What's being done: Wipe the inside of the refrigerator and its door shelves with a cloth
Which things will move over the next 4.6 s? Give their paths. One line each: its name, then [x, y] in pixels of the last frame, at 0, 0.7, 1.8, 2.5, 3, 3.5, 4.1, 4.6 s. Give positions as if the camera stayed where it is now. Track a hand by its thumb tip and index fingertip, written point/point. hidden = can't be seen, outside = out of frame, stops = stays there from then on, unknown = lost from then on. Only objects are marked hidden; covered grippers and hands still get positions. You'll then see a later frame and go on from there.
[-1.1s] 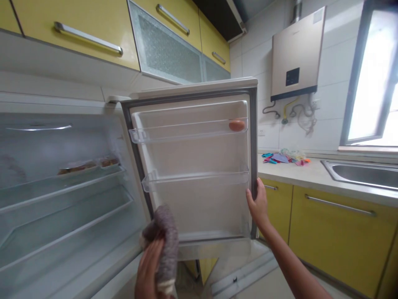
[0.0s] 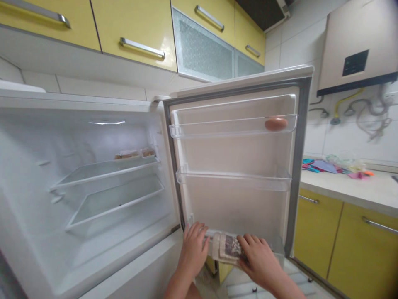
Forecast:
brown patterned cloth: [228, 248] [206, 249] [245, 245] [217, 234] [226, 234] [249, 235] [210, 234] [204, 235]
white refrigerator door: [233, 170] [234, 173] [227, 167] [224, 164] [227, 163] [225, 162] [225, 158] [225, 158]
left hand: [206, 239]/[210, 229] [192, 243]/[196, 244] [199, 237]/[200, 239] [199, 234]/[203, 234] [201, 233]/[202, 235] [200, 234]/[204, 231] [191, 234]/[193, 222] [187, 237]/[193, 226]
right hand: [240, 261]/[237, 245] [209, 257]/[209, 246] [254, 252]/[249, 243] [218, 244]/[220, 231] [226, 245]/[226, 232] [254, 242]/[254, 233] [212, 240]/[216, 232] [207, 243]/[208, 233]

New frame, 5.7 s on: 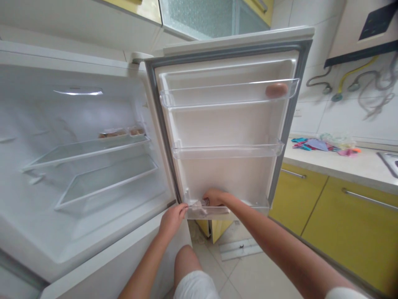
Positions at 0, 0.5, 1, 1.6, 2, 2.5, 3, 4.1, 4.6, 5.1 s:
brown patterned cloth: [205, 207] [212, 210] [226, 193] [246, 167] [232, 180] [200, 167] [227, 186] [201, 173] [243, 171] [231, 193]
left hand: [186, 209]/[189, 210] [185, 210]/[187, 210] [185, 211]/[185, 211] [193, 210]/[198, 208] [194, 209]/[199, 208] [193, 209]/[200, 207] stops

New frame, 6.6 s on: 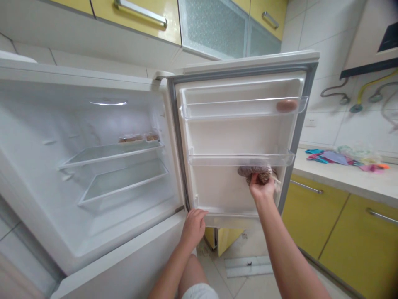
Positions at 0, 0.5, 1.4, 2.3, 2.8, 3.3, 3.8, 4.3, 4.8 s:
brown patterned cloth: [256, 174] [232, 186] [243, 196] [239, 209] [226, 212] [215, 214] [206, 216] stops
left hand: [201, 220]/[210, 214] [202, 220]/[210, 214] [202, 220]/[210, 213] [220, 207]/[218, 197] unknown
right hand: [267, 171]/[257, 167] [232, 191]/[233, 188] [246, 200]/[248, 198] [248, 201]/[237, 199] [216, 217]/[211, 209] [255, 214]/[257, 220] [255, 218]/[256, 223] stops

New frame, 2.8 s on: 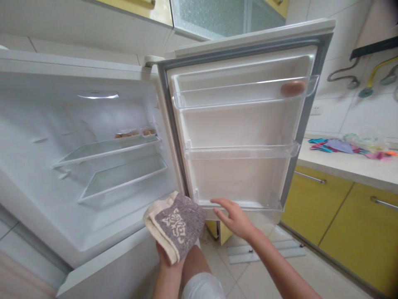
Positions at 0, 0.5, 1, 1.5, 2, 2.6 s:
brown patterned cloth: [226, 205] [215, 207] [206, 209] stops
right hand: [215, 211]/[210, 203] [255, 206]/[257, 211] [255, 210]/[257, 215] stops

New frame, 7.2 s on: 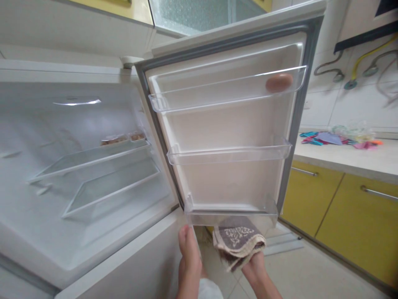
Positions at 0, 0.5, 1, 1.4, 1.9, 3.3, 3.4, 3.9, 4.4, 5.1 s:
brown patterned cloth: [238, 243] [241, 236] [272, 222] [271, 216] [223, 215] [262, 162] [249, 163] [180, 167] [261, 160] [253, 176]
white refrigerator door: [224, 133] [220, 135] [218, 134] [219, 134] [218, 134] [222, 144] [223, 144] [222, 143] stops
left hand: [191, 227]/[190, 224] [193, 207]/[188, 199] [194, 206]/[188, 199] [194, 207]/[188, 198] [193, 207]/[188, 198] [192, 207]/[189, 200] [192, 208]/[189, 200] [170, 169]/[157, 156] [169, 167]/[173, 150] [170, 161]/[175, 151]
right hand: [249, 233]/[239, 227] [255, 228]/[244, 222] [280, 222]/[279, 215] [250, 222]/[255, 206] [212, 222]/[206, 205] [267, 156]/[252, 150] [257, 157]/[245, 150] [191, 161]/[191, 158] [278, 156]/[276, 151] unknown

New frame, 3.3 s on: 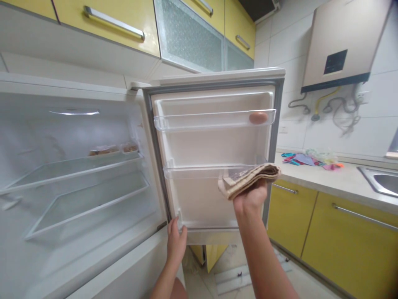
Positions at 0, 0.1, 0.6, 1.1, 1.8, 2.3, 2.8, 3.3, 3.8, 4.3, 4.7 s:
brown patterned cloth: [249, 179] [238, 180] [176, 182] [248, 178] [241, 192] [236, 203] [269, 159] [212, 172] [203, 176] [244, 172] [225, 174]
left hand: [182, 225]/[179, 217] [182, 226]/[179, 218] [164, 183]/[153, 171] [164, 182]/[169, 166] [167, 175]/[171, 166] [171, 174]/[169, 163] [171, 176]/[168, 163] [173, 175]/[170, 163] [202, 171]/[198, 160] [258, 175]/[242, 165] [235, 175]/[222, 167]
right hand: [253, 174]/[241, 168] [245, 175]/[235, 168] [186, 176]/[186, 174] [261, 174]/[260, 170] unknown

